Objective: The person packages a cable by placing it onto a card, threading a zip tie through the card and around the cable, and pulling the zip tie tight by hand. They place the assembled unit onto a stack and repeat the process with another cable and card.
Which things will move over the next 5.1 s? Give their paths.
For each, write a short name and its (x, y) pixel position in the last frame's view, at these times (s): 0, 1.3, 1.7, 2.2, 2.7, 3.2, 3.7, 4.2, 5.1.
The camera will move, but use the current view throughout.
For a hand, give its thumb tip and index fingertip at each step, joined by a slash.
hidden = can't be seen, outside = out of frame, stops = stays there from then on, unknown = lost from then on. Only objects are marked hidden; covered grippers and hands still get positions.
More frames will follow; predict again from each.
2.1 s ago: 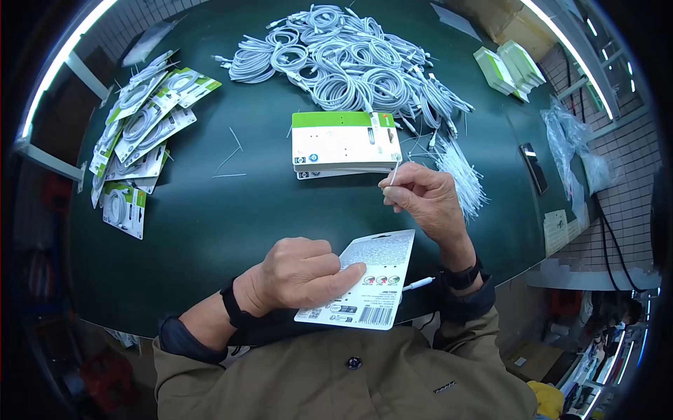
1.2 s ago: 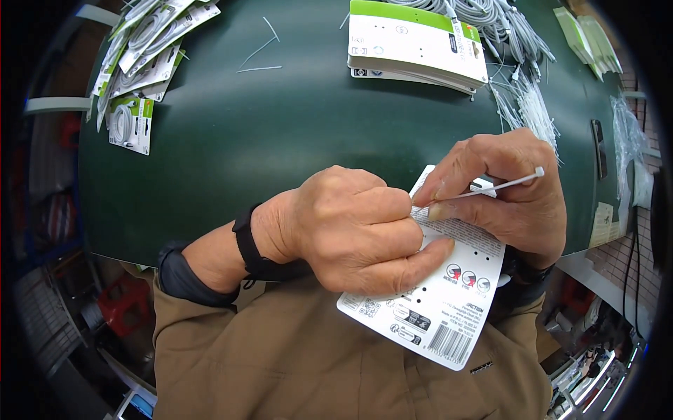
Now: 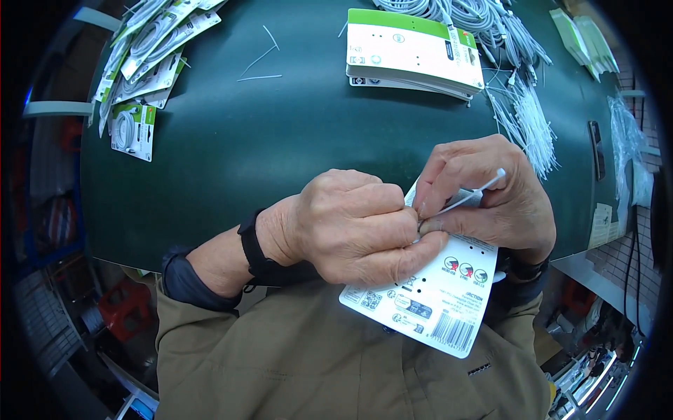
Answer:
green and white packaging card: (429, 271) (405, 120) (412, 43) (431, 43) (432, 49) (435, 50) (438, 45) (440, 44) (450, 55)
coiled white USB cable: (498, 276) (439, 158) (409, 43) (432, 47) (440, 50) (444, 57) (453, 53) (450, 49) (461, 65)
white zip tie: (463, 199) (375, 203) (402, 126) (424, 139) (434, 143) (427, 143) (434, 149) (437, 160) (478, 126)
left hand: (411, 254)/(441, 239) (413, 163)/(416, 140) (402, 45)/(384, 37) (422, 52)/(403, 39) (428, 63)/(413, 51) (424, 63)/(419, 50) (433, 61)/(428, 49) (431, 56)/(422, 36) (442, 73)/(438, 54)
right hand: (429, 231)/(428, 219) (524, 98)/(536, 72) (430, 128)/(433, 122) (427, 133)/(427, 123) (433, 111)/(435, 104) (430, 112)/(433, 108) (424, 117)/(440, 110) (420, 129)/(436, 128) (453, 119)/(478, 117)

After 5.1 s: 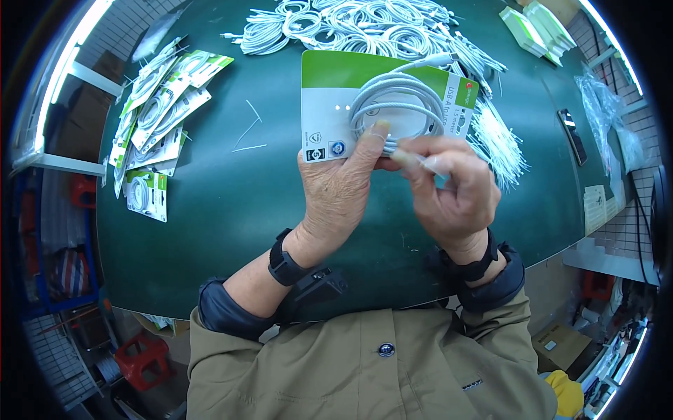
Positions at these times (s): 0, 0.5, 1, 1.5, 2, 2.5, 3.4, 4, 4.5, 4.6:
green and white packaging card: (387, 107) (387, 110) (387, 105) (388, 104) (391, 104) (390, 111) (403, 112) (409, 130) (417, 134) (423, 144)
coiled white USB cable: (397, 112) (400, 115) (401, 112) (404, 115) (407, 116) (408, 120) (402, 113) (405, 117) (419, 125) (425, 139)
white zip tie: (419, 161) (403, 139) (405, 141) (403, 161) (403, 163) (397, 161) (394, 155) (399, 156) (414, 163) (415, 174)
left hand: (382, 125)/(379, 108) (385, 127)/(386, 115) (387, 126)/(385, 115) (388, 127)/(387, 117) (393, 130)/(390, 119) (391, 135)/(391, 126) (383, 122)/(379, 102) (386, 121)/(398, 115) (403, 133)/(403, 114) (407, 140)/(406, 117)
right hand: (399, 160)/(415, 154) (415, 138)/(410, 120) (405, 166)/(393, 159) (412, 162)/(411, 158) (415, 154)/(414, 148) (408, 156)/(404, 150) (495, 104)/(492, 94) (455, 143)/(413, 151) (461, 157)/(435, 149) (478, 164)/(443, 149)

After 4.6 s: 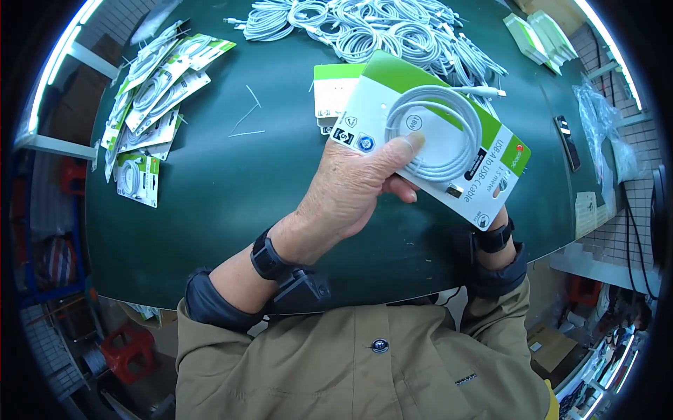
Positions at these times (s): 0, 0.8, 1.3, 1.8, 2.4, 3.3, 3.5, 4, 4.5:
green and white packaging card: (431, 139) (384, 240) (369, 209) (360, 126) (376, 166) stops
coiled white USB cable: (433, 133) (432, 277) (424, 245) (355, 136) (355, 170) (368, 174) stops
white zip tie: (416, 168) (390, 192) (406, 161) hidden hidden hidden hidden hidden hidden
left hand: (417, 133)/(415, 111) (392, 236)/(385, 212) (380, 200)/(367, 188) (355, 151)/(346, 126) (337, 173)/(349, 122) (355, 163)/(360, 147) (353, 159)/(361, 147) (357, 161)/(364, 150) (351, 160)/(360, 150)
right hand: (477, 164)/(443, 146) (407, 149)/(405, 160) (413, 165)/(412, 172) (416, 140)/(414, 116) (403, 156)/(401, 142) (393, 156)/(398, 144) (396, 155)/(401, 146) (400, 161)/(403, 150) (417, 147)/(421, 137)

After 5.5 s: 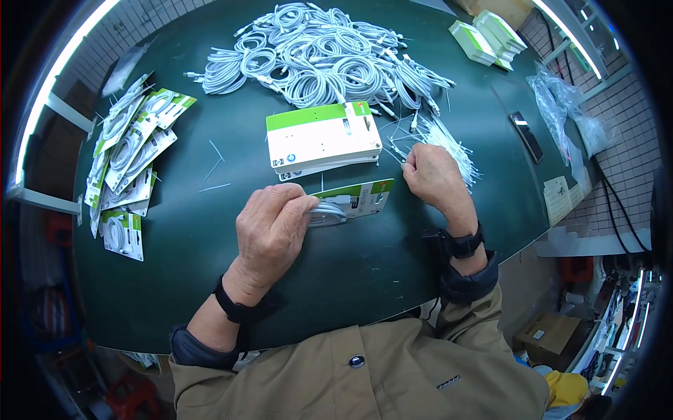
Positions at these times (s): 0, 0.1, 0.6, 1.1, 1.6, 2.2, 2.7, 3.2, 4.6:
green and white packaging card: (334, 205) (336, 205) (348, 218) (356, 223) (363, 229) (366, 235) stops
coiled white USB cable: (324, 214) (326, 215) (335, 225) (341, 231) (348, 236) (353, 240) (354, 240) (355, 241) (356, 246)
white zip tie: (322, 183) (325, 183) (336, 192) (341, 197) (347, 203) (352, 208) (351, 212) hidden hidden
white zip tie: (397, 155) (398, 155) (408, 166) (401, 163) (399, 153) (363, 180) (356, 186) (352, 189) (363, 243)
left hand: (306, 206)/(309, 200) (308, 208)/(311, 202) (319, 216)/(323, 211) unknown
right hand: (408, 166)/(415, 168) (410, 165)/(414, 167) (410, 160)/(396, 153) (403, 166)/(388, 154) (395, 151)/(386, 142) (361, 162)/(360, 164) (353, 171)/(352, 174) (348, 179)/(348, 181) (346, 216)/(334, 207)

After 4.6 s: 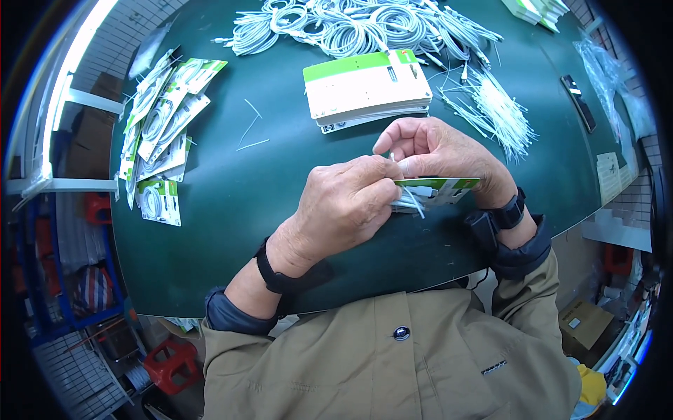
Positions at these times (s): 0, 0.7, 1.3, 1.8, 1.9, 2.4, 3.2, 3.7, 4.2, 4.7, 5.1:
green and white packaging card: (415, 193) (346, 176) (363, 165) (364, 171) (371, 177) (377, 186) stops
coiled white USB cable: (405, 202) (342, 177) (356, 162) (353, 173) (366, 180) (374, 179) (379, 190) stops
white zip tie: (412, 199) hidden hidden hidden hidden (362, 122) (370, 131) (382, 126) (382, 122) (382, 118) (376, 139)
left hand: (380, 193)/(390, 191) (341, 144)/(326, 143) (368, 137)/(354, 135) (355, 144)/(350, 136) (362, 152)/(358, 145) (360, 160)/(355, 153) (362, 174)/(359, 164) (364, 171)/(360, 164) (364, 172)/(360, 166) (367, 173)/(363, 167) (364, 170)/(362, 160)
right hand: (394, 168)/(382, 158) (335, 157)/(343, 144) (353, 134)/(359, 129) (354, 137)/(366, 135) (356, 135)/(369, 130) (361, 140)/(370, 134) (363, 149)/(373, 140) (365, 146)/(377, 138) (368, 137)/(379, 132) (368, 135)/(379, 131) (372, 138)/(362, 127)

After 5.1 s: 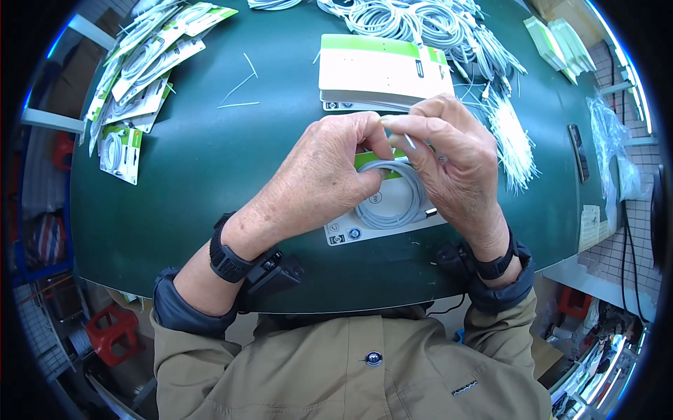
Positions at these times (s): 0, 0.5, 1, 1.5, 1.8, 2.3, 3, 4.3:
green and white packaging card: (391, 195) (389, 183) (389, 178) (384, 177) (383, 177) (383, 178) (384, 181) (411, 179)
coiled white USB cable: (388, 194) (381, 181) (383, 176) (379, 174) (379, 176) (379, 176) (382, 180) (386, 185)
white zip tie: (406, 138) (401, 176) (397, 148) (399, 154) (397, 154) (399, 153) (391, 151) (380, 163)
left hand: (376, 169)/(376, 157) (375, 158)/(378, 148) (369, 151)/(380, 142) (362, 147)/(377, 139) (361, 147)/(376, 139) (362, 148)/(376, 142) (368, 153)/(380, 144) (366, 165)/(384, 152)
right hand: (402, 135)/(394, 119) (404, 180)/(383, 163) (403, 165)/(391, 151) (404, 166)/(416, 167) (397, 167)/(417, 170) (403, 167)/(415, 175) (401, 173)/(400, 171) (407, 188)/(397, 144)

